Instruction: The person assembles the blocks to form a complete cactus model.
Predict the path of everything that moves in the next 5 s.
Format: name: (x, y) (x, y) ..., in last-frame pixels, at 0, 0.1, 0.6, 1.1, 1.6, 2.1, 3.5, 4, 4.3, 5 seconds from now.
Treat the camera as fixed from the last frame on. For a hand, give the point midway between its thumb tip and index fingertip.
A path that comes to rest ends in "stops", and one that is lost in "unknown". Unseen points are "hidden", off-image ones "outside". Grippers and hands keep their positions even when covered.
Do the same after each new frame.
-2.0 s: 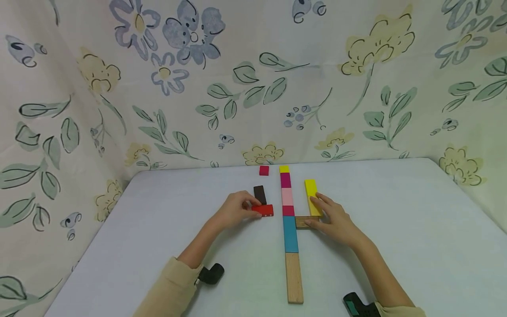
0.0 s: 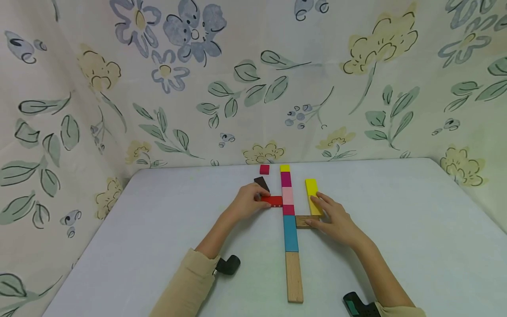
left hand: (270, 201) (270, 201) (270, 200) (262, 188) (257, 181) (259, 182) (260, 184) (259, 183) (257, 175) (260, 166)

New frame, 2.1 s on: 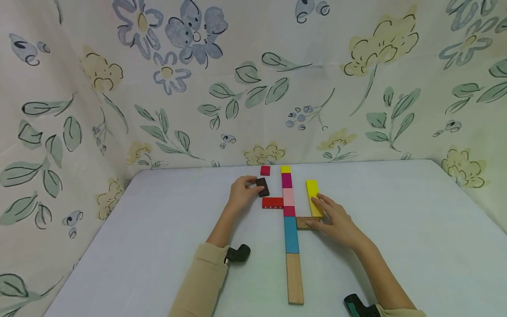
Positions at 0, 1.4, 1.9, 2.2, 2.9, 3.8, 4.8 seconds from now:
left hand: (259, 183) (261, 185) (260, 184) (258, 177) (261, 168) (262, 172) (262, 175)

